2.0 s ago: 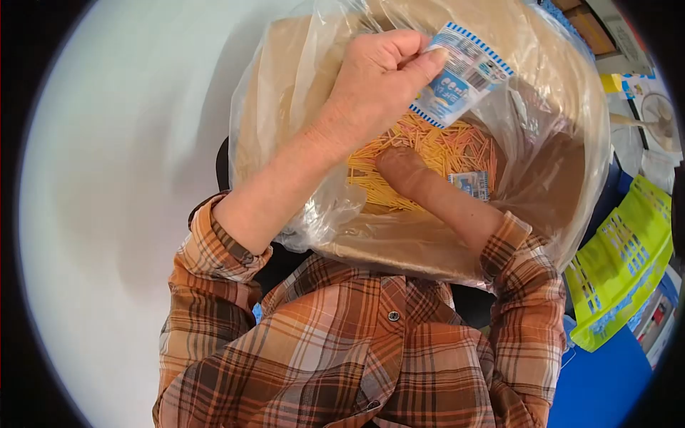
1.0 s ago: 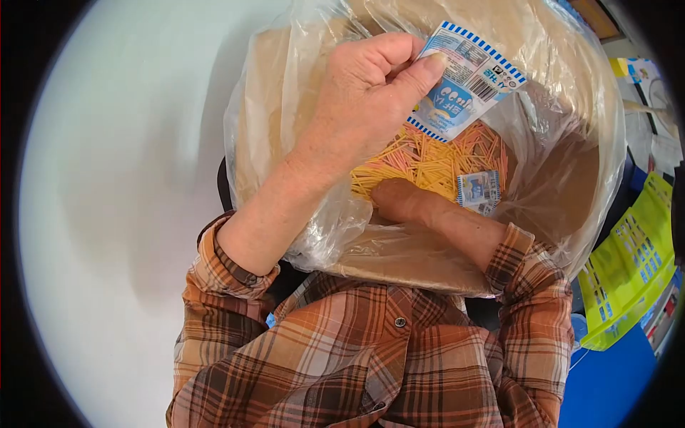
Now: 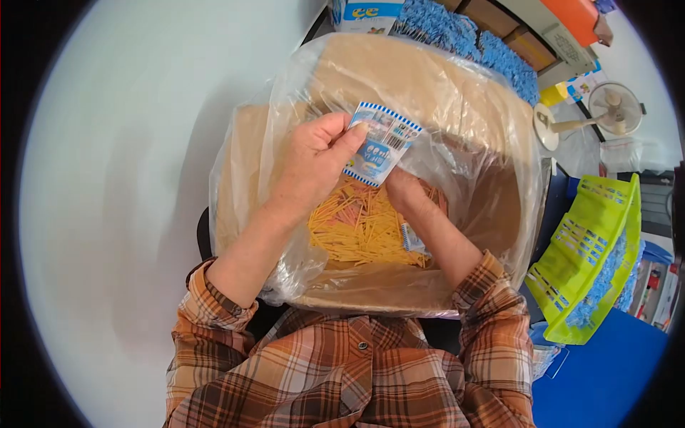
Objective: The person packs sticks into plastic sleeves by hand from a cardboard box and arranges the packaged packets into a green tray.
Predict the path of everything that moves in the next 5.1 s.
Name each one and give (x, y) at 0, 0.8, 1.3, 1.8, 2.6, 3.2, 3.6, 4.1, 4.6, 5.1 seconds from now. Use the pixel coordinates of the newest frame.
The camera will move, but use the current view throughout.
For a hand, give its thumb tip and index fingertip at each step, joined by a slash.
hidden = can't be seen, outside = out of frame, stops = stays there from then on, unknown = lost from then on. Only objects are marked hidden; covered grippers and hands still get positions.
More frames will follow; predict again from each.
blue and white plastic sleeve: (378, 144) (367, 148) (367, 146) (369, 145) (417, 223) (433, 239) (444, 250) (446, 246) (437, 231) (445, 250)
bundle of yellow sticks: (380, 216) (446, 205) (553, 145) (480, 119) (484, 245) (482, 256) (496, 267) (497, 263) (531, 239) (498, 249)
left hand: (364, 130)/(374, 131) (356, 128)/(367, 132) (357, 127)/(366, 129) (357, 129)/(366, 132) (401, 208)/(405, 199) (423, 223)/(432, 214) (432, 230)/(442, 218) (437, 229)/(446, 219) (436, 198)/(435, 208) (445, 229)/(457, 214)
right hand: (378, 143)/(368, 147) (448, 170)/(448, 212) (551, 107)/(524, 131) (491, 81)/(490, 100) (497, 160)/(476, 197) (490, 180)/(480, 206) (497, 189)/(483, 218) (499, 191)/(498, 209) (541, 180)/(522, 202) (492, 182)/(489, 210)

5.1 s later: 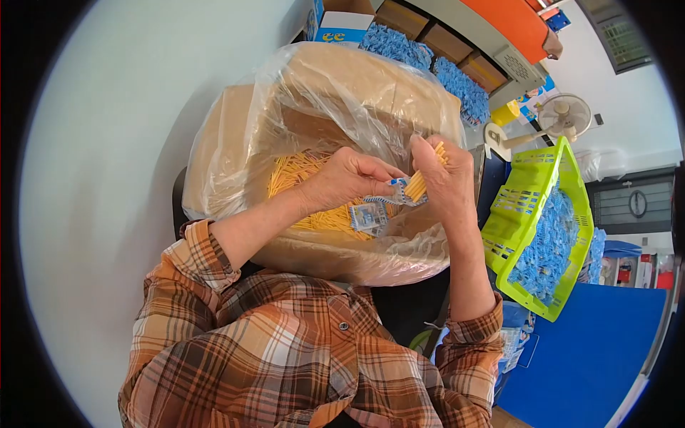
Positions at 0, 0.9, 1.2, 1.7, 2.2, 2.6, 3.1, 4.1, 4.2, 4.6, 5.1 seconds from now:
blue and white plastic sleeve: (392, 193) (460, 256) (508, 326) (498, 320) (509, 317) stops
bundle of yellow sticks: (425, 173) (499, 313) (505, 329) (494, 323) (494, 315) (493, 304) hidden hidden hidden hidden hidden
blue and white plastic sleeve: (368, 216) (368, 216) (368, 216) (372, 203) (368, 201) (370, 192) (357, 94) (353, 81) stops
bundle of yellow sticks: hidden hidden hidden hidden hidden hidden hidden hidden (306, 190) (306, 180) (306, 167)
left hand: (392, 190)/(400, 180) (393, 220)/(399, 215) (391, 199)/(393, 196) (360, 211)/(365, 187) (360, 193)/(365, 189) (361, 184)/(361, 183) (344, 99)/(348, 103) (341, 85)/(347, 90) stops
right hand: (417, 142)/(420, 165) (434, 254)/(442, 244) (514, 329)/(520, 327) (499, 330)/(510, 327) (472, 301)/(479, 293) (457, 279)/(463, 269) (311, 195)/(311, 193) (304, 209)/(302, 208) (307, 198)/(305, 200) (338, 126)/(338, 130) (299, 173)/(309, 179)

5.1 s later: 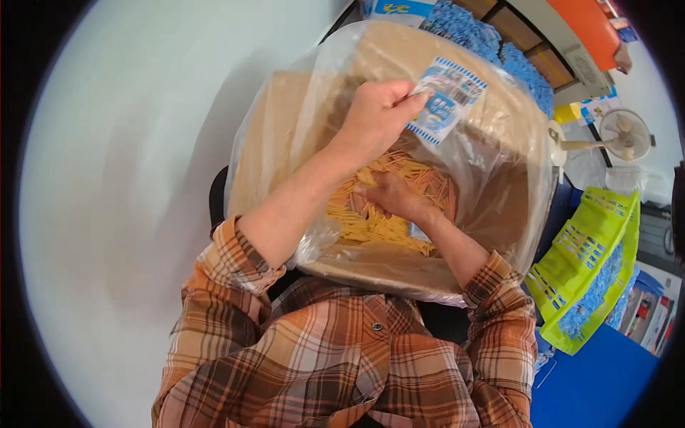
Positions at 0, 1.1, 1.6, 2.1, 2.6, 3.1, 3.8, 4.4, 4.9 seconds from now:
blue and white plastic sleeve: (444, 102) (459, 134) (455, 147) (462, 161) (466, 166) (469, 165) (519, 353) (522, 354) (536, 365)
bundle of yellow sticks: (366, 180) (512, 98) (496, 169) (531, 182) (508, 161) (456, 170) (516, 352) (516, 351) (525, 360)
blue and white plastic sleeve: (418, 231) (418, 231) (418, 231) (418, 231) (418, 231) (418, 231) (418, 231) (406, 196) (414, 200)
left hand: (420, 101)/(426, 103) (442, 127)/(448, 132) (444, 134)/(447, 140) (448, 149)/(449, 147) (452, 158)/(456, 150) (456, 144)/(460, 148) (438, 210)/(436, 208) (400, 194)/(410, 176) (410, 191)/(405, 188)
right hand: (357, 188)/(367, 192) (497, 88)/(499, 101) (472, 146)/(467, 150) (523, 139)/(516, 158) (488, 123)/(484, 140) (473, 153)/(482, 126) (526, 354)/(532, 356) (520, 355)/(531, 352) (497, 320)/(508, 316)

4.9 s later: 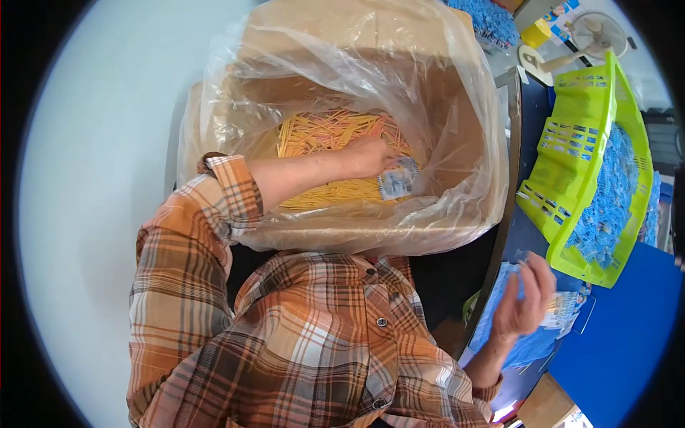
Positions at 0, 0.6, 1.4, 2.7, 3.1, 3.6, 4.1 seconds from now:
blue and white plastic sleeve: (399, 171) (399, 113) (335, 37) (318, 30) (313, 26) (341, 45) (351, 53)
left hand: (393, 163)/(388, 162) (389, 113)/(380, 123) (330, 37)/(338, 43) (315, 29)/(326, 29) (311, 24)/(324, 25) (339, 40)/(352, 47) (347, 48)/(363, 53)
right hand: (513, 271)/(523, 263) (430, 178)/(428, 159) (308, 195)/(293, 185) (340, 89)/(346, 98) outside/(405, 13) (404, 5)/(417, 15) outside/(421, 15)

